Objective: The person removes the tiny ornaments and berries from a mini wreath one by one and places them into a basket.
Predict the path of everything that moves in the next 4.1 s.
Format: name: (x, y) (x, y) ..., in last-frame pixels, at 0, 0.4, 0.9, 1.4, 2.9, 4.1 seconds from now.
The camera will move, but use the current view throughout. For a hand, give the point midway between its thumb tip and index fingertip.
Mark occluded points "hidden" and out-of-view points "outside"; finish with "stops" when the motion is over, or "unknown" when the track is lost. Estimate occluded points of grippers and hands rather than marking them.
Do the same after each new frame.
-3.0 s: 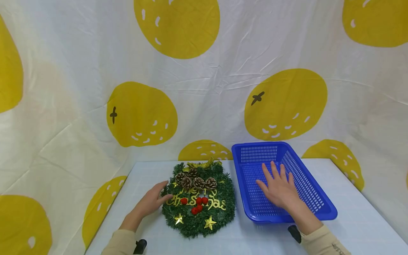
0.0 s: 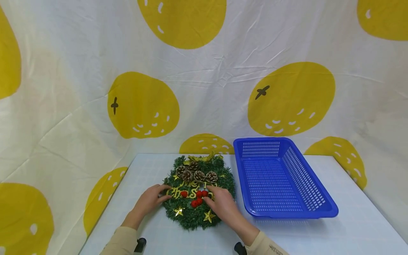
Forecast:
small red berry: (205, 193) (205, 193) (204, 193) (205, 194) (206, 185) (237, 143)
right hand: (204, 194) (202, 194) (202, 194) (202, 195) (203, 189) (237, 143)

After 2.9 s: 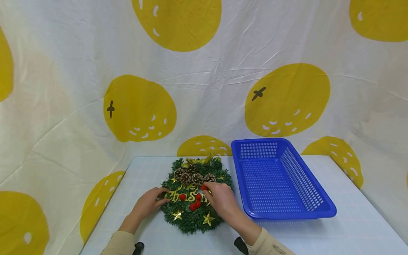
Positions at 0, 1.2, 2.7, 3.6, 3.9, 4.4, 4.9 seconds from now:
small red berry: (204, 187) (235, 144) hidden (247, 169) stops
right hand: (201, 191) (234, 145) (246, 162) (246, 164) (245, 164) (234, 159) (221, 170)

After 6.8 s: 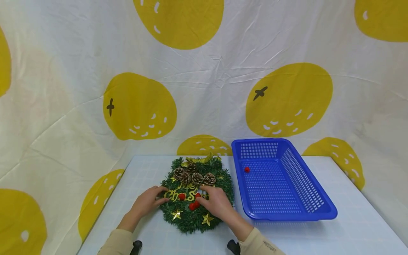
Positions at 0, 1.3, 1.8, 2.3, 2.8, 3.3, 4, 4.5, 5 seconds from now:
small red berry: (198, 196) (198, 196) (198, 196) (199, 194) (199, 189) (203, 172) (227, 142) (238, 140) (251, 147)
right hand: (196, 194) (195, 197) (194, 198) (195, 195) (194, 190) (200, 173) (225, 142) (237, 140) (251, 148)

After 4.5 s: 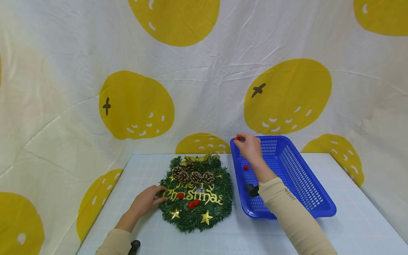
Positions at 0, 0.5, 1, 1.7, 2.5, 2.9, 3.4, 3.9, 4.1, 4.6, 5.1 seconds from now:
small red berry: (236, 139) (250, 145) (254, 153) (254, 160) (254, 167) stops
right hand: (235, 138) (250, 146) (253, 156) (255, 164) (255, 165) (248, 158) (232, 153) (216, 167) (213, 172) (203, 185) (197, 194)

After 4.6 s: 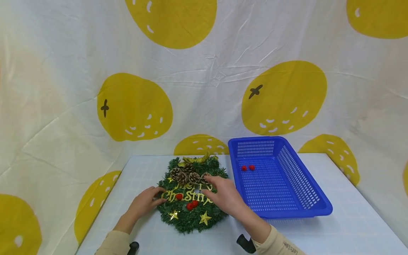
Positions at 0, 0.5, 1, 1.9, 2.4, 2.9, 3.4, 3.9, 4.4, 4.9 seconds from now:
small red berry: (189, 206) (189, 206) (189, 206) (189, 206) (190, 206) (190, 206) (190, 206) (195, 197) (198, 187) (200, 172)
right hand: (202, 185) (196, 194) (193, 199) (192, 204) (192, 206) (191, 206) (191, 205) (192, 200) (194, 188) (198, 173)

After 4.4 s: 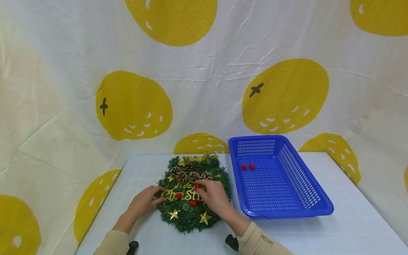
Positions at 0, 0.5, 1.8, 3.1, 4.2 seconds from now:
small red berry: (198, 186) (200, 172) (235, 141) (260, 156) hidden
right hand: (194, 188) (198, 173) (233, 142) (260, 158) (261, 164)

